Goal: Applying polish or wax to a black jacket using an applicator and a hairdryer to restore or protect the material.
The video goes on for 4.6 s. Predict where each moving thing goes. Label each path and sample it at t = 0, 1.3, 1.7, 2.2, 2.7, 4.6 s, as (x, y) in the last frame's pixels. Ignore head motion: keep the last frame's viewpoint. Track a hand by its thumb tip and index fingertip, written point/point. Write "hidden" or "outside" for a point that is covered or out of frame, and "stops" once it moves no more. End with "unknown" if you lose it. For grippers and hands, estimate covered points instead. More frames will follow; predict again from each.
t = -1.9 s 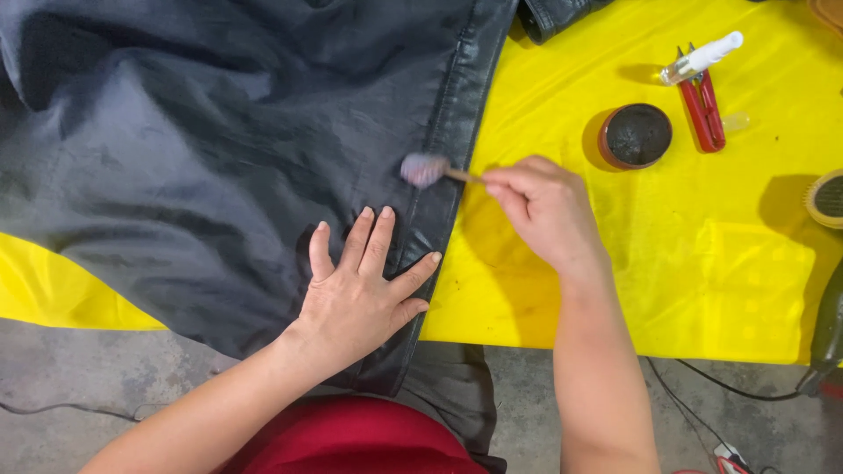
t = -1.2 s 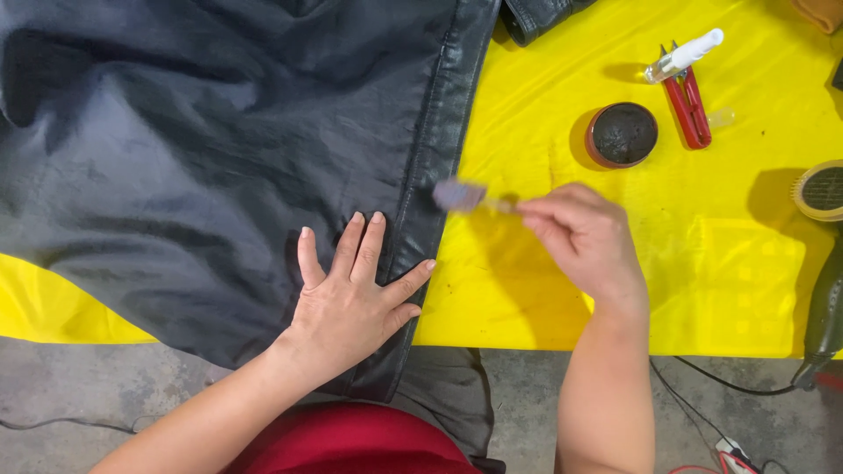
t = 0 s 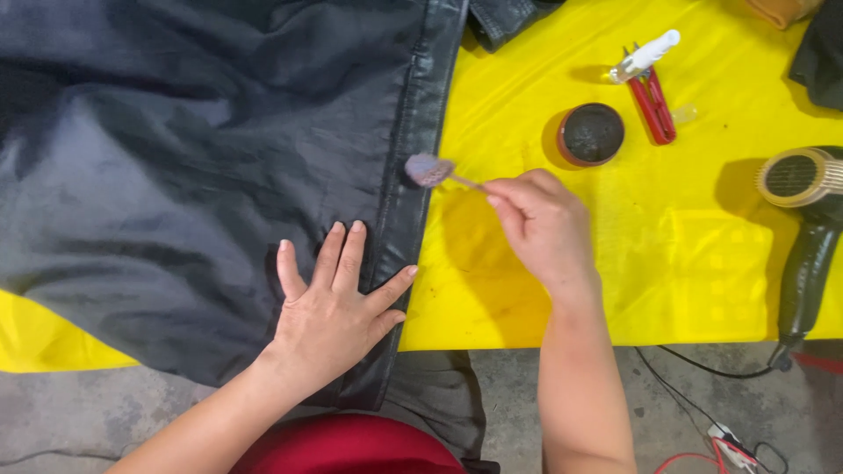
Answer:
wooden stick applicator with cloth tip: (448, 175) (409, 236) (398, 276) (413, 254) (610, 164) outside
left hand: (401, 313)/(412, 266) (379, 369)/(390, 311) (381, 366)/(392, 308) stops
right hand: (495, 200)/(488, 190) (460, 249)/(447, 236) (452, 277)/(437, 266) (464, 265)/(450, 252) (639, 209)/(632, 191) outside

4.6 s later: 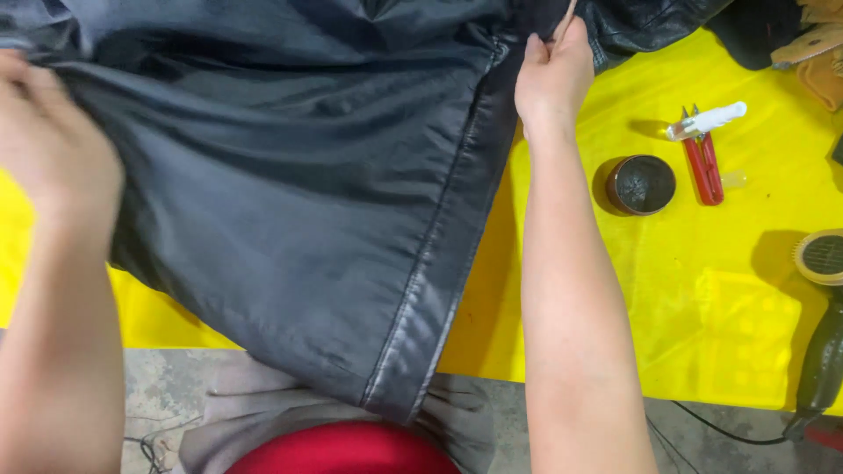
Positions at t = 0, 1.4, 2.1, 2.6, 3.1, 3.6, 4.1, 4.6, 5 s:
wooden stick applicator with cloth tip: (566, 18) (497, 222) (455, 233) (488, 198) (504, 194) (555, 198) (640, 210) (480, 197) (477, 210)
right hand: (534, 37)/(539, 31) (536, 254)/(525, 234) (507, 252)/(492, 235) (528, 224)/(520, 207) (539, 223)/(534, 205) (591, 237)/(593, 219) (667, 256)/(661, 241) (527, 221)/(519, 209) (525, 231)/(517, 222)

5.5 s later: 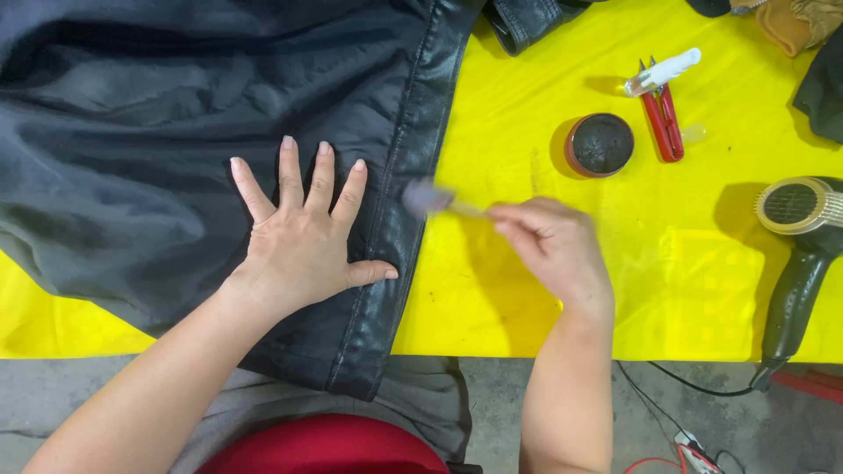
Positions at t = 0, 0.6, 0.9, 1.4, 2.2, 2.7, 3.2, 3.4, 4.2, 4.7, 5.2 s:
wooden stick applicator with cloth tip: (450, 205) (604, 135) (665, 164) (609, 172) (417, 219) (429, 189) (503, 102) (490, 105) (491, 103) (517, 41) (516, 42)
black leather jacket with satin lining: (224, 158) (224, 158) (224, 158) (224, 158) (224, 158) (224, 158) (229, 125) (226, 123) (234, 110) (231, 112) (239, 107)
left hand: (396, 271)/(362, 160) (397, 296)/(394, 211) (402, 333)/(412, 268) (380, 364)/(389, 300) (394, 327)/(395, 261) (398, 328)/(398, 258) (417, 166)/(425, 109) (393, 151)/(397, 95) (410, 106)/(411, 51) (403, 85)/(414, 35) (390, 91)/(402, 39)
right hand: (496, 231)/(487, 220) (591, 197)/(583, 185) (660, 223)/(665, 203) (646, 220)/(631, 194) (474, 217)/(454, 207) (481, 201)/(466, 190) (467, 146)/(449, 120) (458, 149)/(438, 117) (456, 150)/(437, 123) (481, 58)/(461, 43) (480, 64)/(460, 52)

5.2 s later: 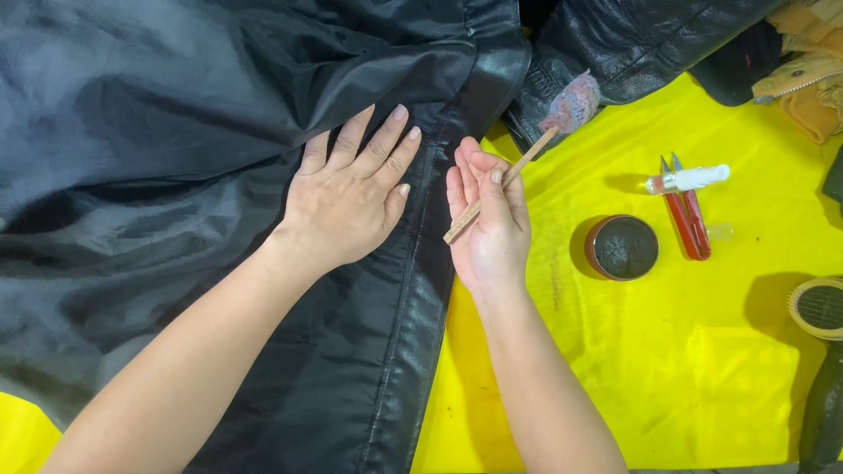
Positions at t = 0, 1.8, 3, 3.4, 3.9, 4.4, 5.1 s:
wooden stick applicator with cloth tip: (533, 149) (528, 141) (528, 145) (530, 143) (520, 201) (517, 201) (510, 194)
black leather jacket with satin lining: (250, 237) (265, 219) (231, 230) (218, 234) (232, 235) (219, 244) (228, 246)
right hand: (496, 168)/(475, 155) (477, 172)/(463, 165) (486, 165)/(467, 153) (485, 169)/(470, 158) (486, 222)/(465, 213) (477, 222)/(456, 214) (476, 219)/(454, 213)

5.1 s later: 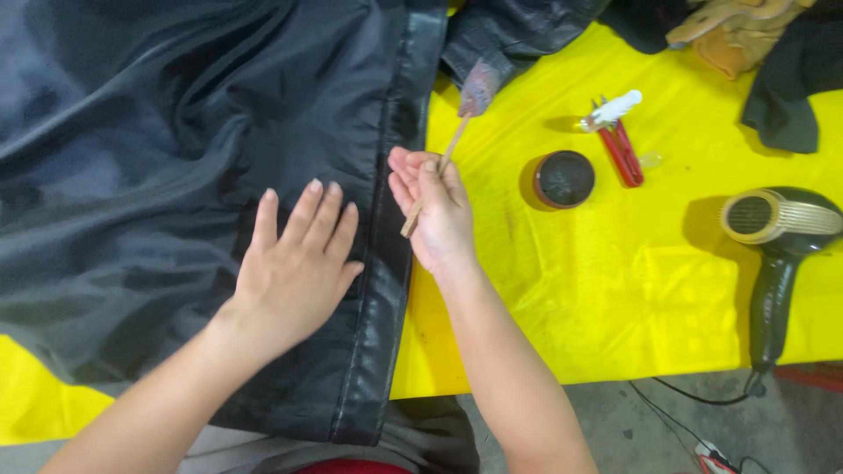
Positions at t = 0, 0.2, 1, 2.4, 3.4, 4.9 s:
wooden stick applicator with cloth tip: (458, 133) (454, 133) (596, 194) (409, 229) (403, 230) (446, 149)
left hand: (366, 268)/(357, 208) (384, 332)/(371, 264) (384, 329)/(378, 267) (402, 329)/(394, 254) stops
right hand: (432, 159)/(412, 156) (423, 159)/(408, 157) (635, 248)/(627, 228) (465, 223)/(448, 217) (461, 228)/(444, 219) (481, 197)/(478, 175)

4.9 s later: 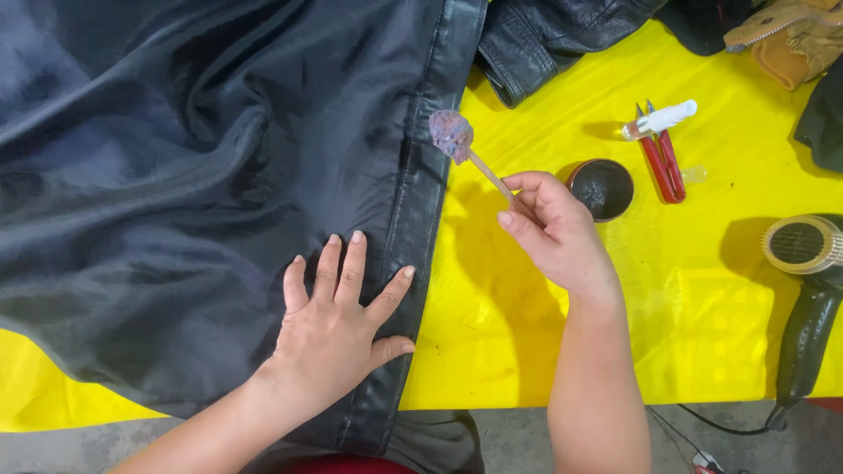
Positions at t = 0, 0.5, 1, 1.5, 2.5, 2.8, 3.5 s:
wooden stick applicator with cloth tip: (472, 157) (479, 155) (435, 178) (444, 141) (452, 144) (492, 129) (637, 227)
left hand: (413, 342)/(409, 268) (425, 280)/(424, 204) (425, 280)/(424, 204) (427, 280)/(426, 204) (427, 279)/(427, 204) (430, 272)/(430, 199) (392, 430)/(404, 369)
right hand: (506, 212)/(504, 186) (515, 191)/(507, 180) (491, 201)/(481, 189) (494, 176)/(484, 167) (499, 181)/(491, 171) (533, 182)/(527, 168) (672, 289)/(669, 272)

